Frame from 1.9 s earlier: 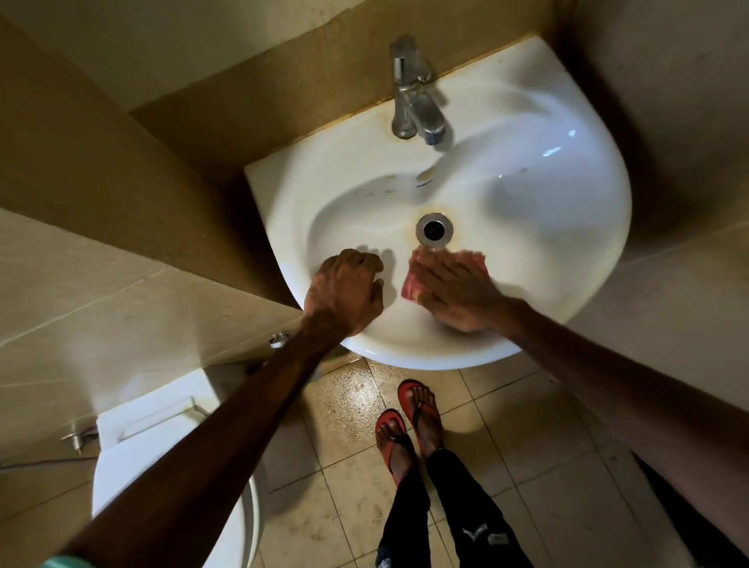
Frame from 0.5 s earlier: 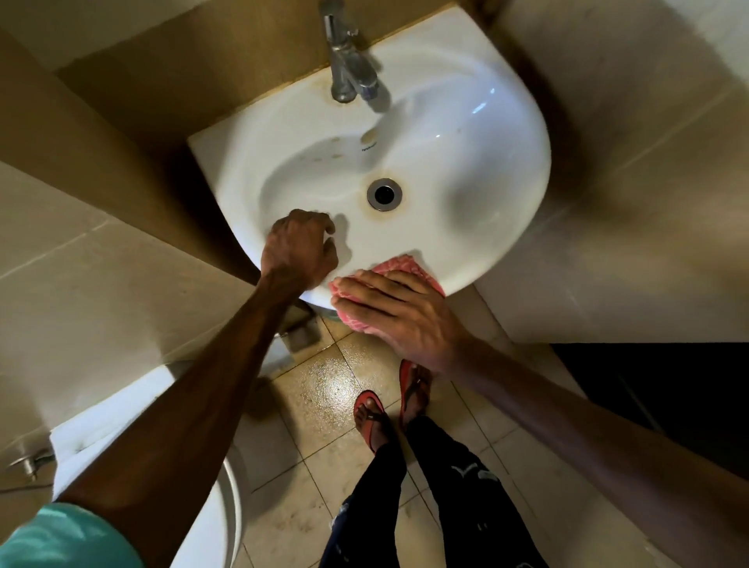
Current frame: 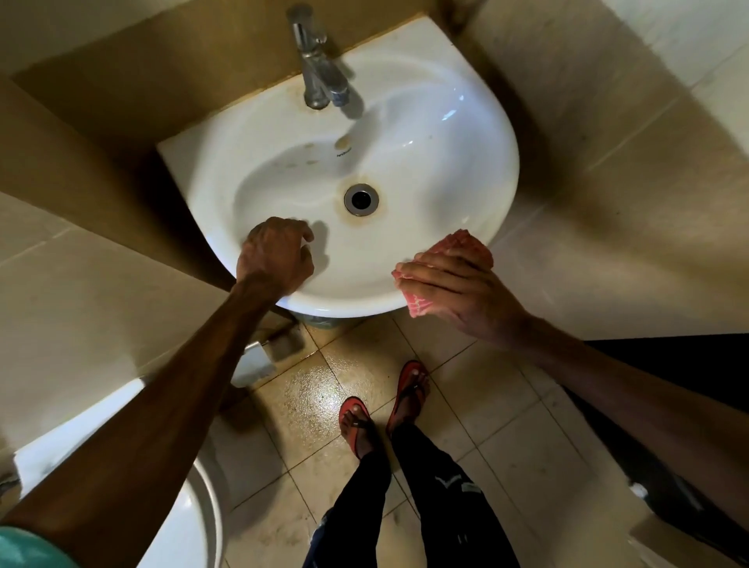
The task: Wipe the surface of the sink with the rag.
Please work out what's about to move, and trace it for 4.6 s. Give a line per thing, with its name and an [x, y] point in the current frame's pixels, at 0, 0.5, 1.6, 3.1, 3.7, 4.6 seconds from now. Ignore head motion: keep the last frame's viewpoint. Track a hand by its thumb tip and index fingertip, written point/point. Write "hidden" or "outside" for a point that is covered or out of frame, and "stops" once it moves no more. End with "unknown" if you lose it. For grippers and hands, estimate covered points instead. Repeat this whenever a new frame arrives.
red checkered rag: [447, 267] [457, 255] [386, 230] [434, 242] [459, 242] [471, 238]
left hand: [304, 249]/[307, 237] [299, 244]/[304, 235] [336, 247]/[330, 228] [346, 265]/[339, 233] [351, 254]/[336, 221] [358, 242]/[340, 219]
right hand: [422, 300]/[402, 273] [445, 292]/[420, 262] [361, 262]/[348, 232] [421, 257]/[401, 260] [431, 256]/[433, 258] [441, 245]/[498, 229]

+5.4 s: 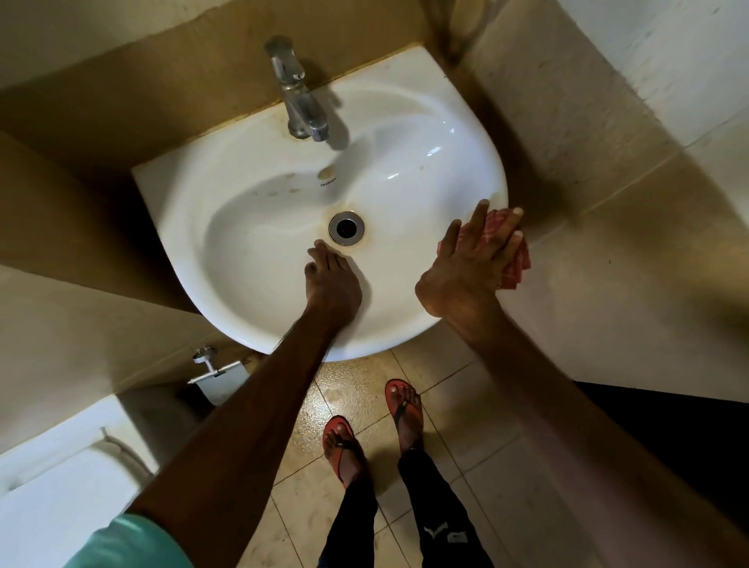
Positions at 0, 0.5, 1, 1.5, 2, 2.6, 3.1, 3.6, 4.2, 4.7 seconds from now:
red checkered rag: [496, 246] [451, 240] [408, 240] [371, 219] [349, 215] [438, 249] [462, 253] [463, 232] [477, 211] [442, 198]
left hand: [334, 273]/[317, 248] [334, 274]/[319, 248] [332, 286]/[323, 250] [332, 283]/[327, 257] [339, 268]/[326, 248] [337, 289]/[333, 269] [381, 287]/[369, 266] [378, 288]/[374, 265] [382, 281]/[377, 258] [381, 280]/[376, 251]
right hand: [435, 272]/[461, 221] [405, 267]/[423, 234] [377, 270]/[383, 232] [358, 252]/[369, 225] [336, 249]/[337, 222] [395, 277]/[422, 256] [423, 266]/[445, 233] [442, 253]/[468, 210] [458, 237]/[500, 184] [418, 227]/[428, 171]

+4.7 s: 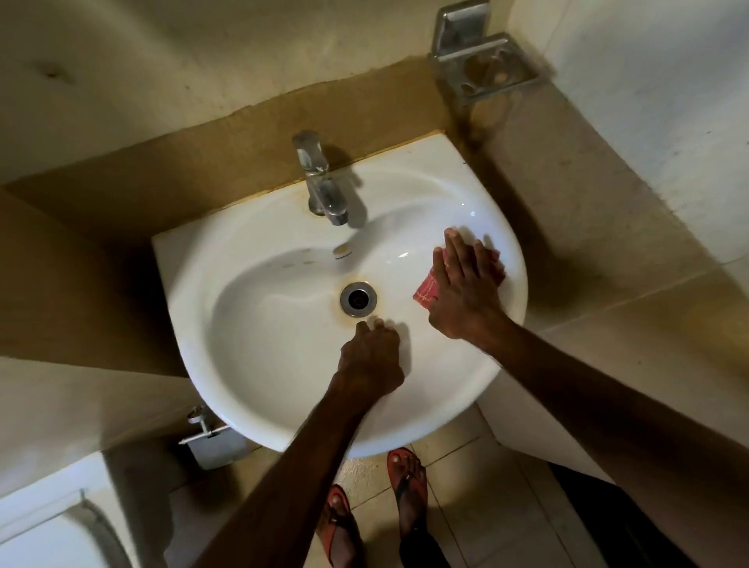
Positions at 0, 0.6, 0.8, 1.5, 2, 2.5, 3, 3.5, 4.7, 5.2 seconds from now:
red checkered rag: [459, 276] [387, 276] [377, 286] [417, 259] [427, 255] [483, 298] [453, 228] [374, 264] [348, 236] [387, 217]
left hand: [393, 360]/[389, 327] [359, 322]/[351, 307] [351, 330]/[341, 318] [368, 345]/[367, 330] [381, 342]/[364, 309] [435, 351]/[424, 338] [417, 322]/[402, 278] [371, 314]/[353, 288] [304, 328]/[303, 295] [345, 316]/[340, 296]
right hand: [432, 304]/[445, 249] [357, 303]/[381, 272] [352, 304]/[367, 275] [400, 292]/[406, 249] [431, 293]/[403, 257] [467, 343]/[489, 287] [450, 269]/[436, 212] [363, 285]/[375, 258] [344, 246]/[336, 233] unknown

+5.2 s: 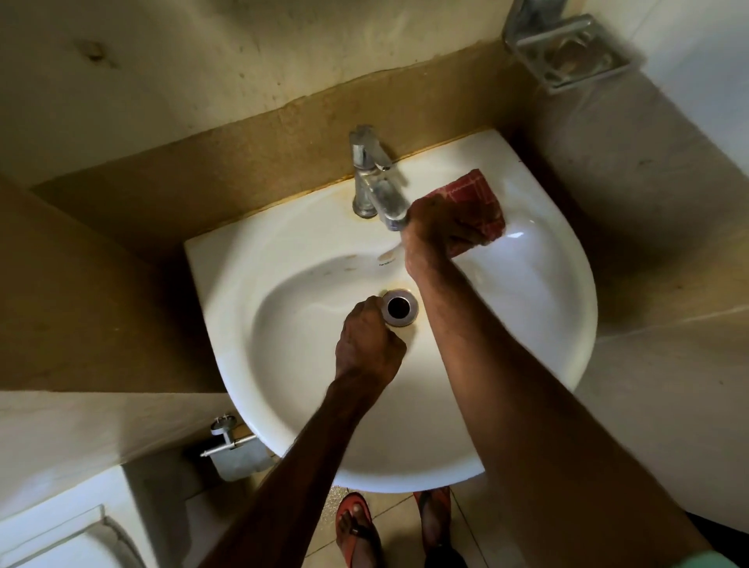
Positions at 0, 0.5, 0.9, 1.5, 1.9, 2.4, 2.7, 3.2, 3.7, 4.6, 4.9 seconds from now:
red checkered rag: [439, 218] [477, 198] [475, 194] [534, 220] [488, 154] [457, 159] [422, 178] [424, 182] [414, 209] [437, 217] [470, 201]
left hand: [394, 327]/[385, 304] [398, 330]/[396, 304] [408, 323]/[413, 305] [479, 264]/[466, 203] [455, 249]/[446, 194] [453, 253]/[437, 198] [407, 290]/[400, 252] [367, 293]/[348, 238] [384, 288]/[366, 242] [344, 280]/[356, 230] [351, 283]/[361, 235]

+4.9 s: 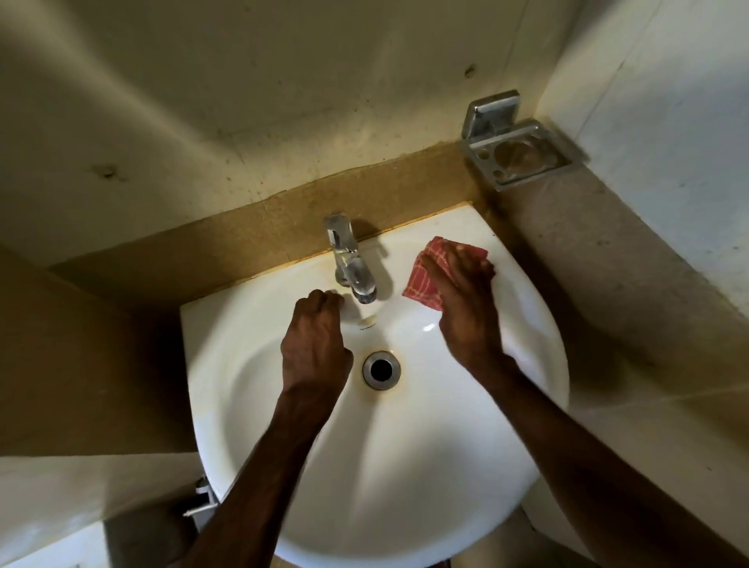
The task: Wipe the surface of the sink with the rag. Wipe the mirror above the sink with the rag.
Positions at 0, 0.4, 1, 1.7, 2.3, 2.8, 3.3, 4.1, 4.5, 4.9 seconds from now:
red checkered rag: [445, 272] [406, 283] [449, 236] [491, 261] [440, 474] outside hidden hidden hidden hidden
left hand: [325, 349]/[338, 304] [329, 353]/[341, 305] [330, 357]/[341, 302] [324, 355]/[338, 299] [326, 479]/[337, 427] outside unknown
right hand: [458, 301]/[436, 254] [417, 299]/[388, 272] [431, 256]/[453, 222] [489, 295]/[501, 245] [452, 492]/[426, 488] unknown

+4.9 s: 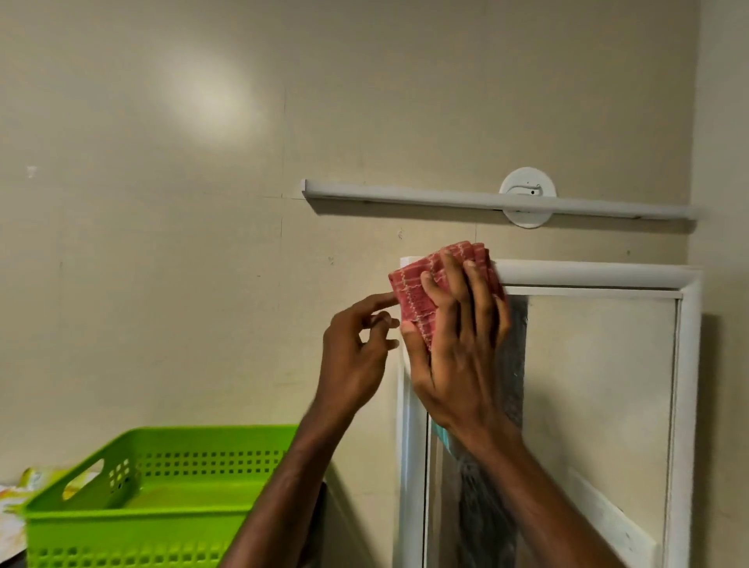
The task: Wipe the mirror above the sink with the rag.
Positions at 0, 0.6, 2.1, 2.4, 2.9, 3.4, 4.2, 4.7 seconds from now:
red checkered rag: [442, 288] [499, 291] [549, 307] [483, 302] [674, 314] [668, 321] [566, 361] [586, 365]
left hand: [381, 315]/[398, 294] [394, 311]/[404, 280] [419, 334]/[398, 286] [425, 331]/[396, 282] [456, 327]/[409, 281] [456, 329]/[409, 286] [434, 333]/[408, 286] [419, 338]/[405, 293]
right hand: [410, 318]/[436, 268] [463, 316]/[491, 258] [516, 318]/[548, 272] [452, 338]/[453, 287] [657, 318]/[680, 272] [650, 318]/[678, 279] [540, 366]/[571, 326] [561, 368]/[595, 328]

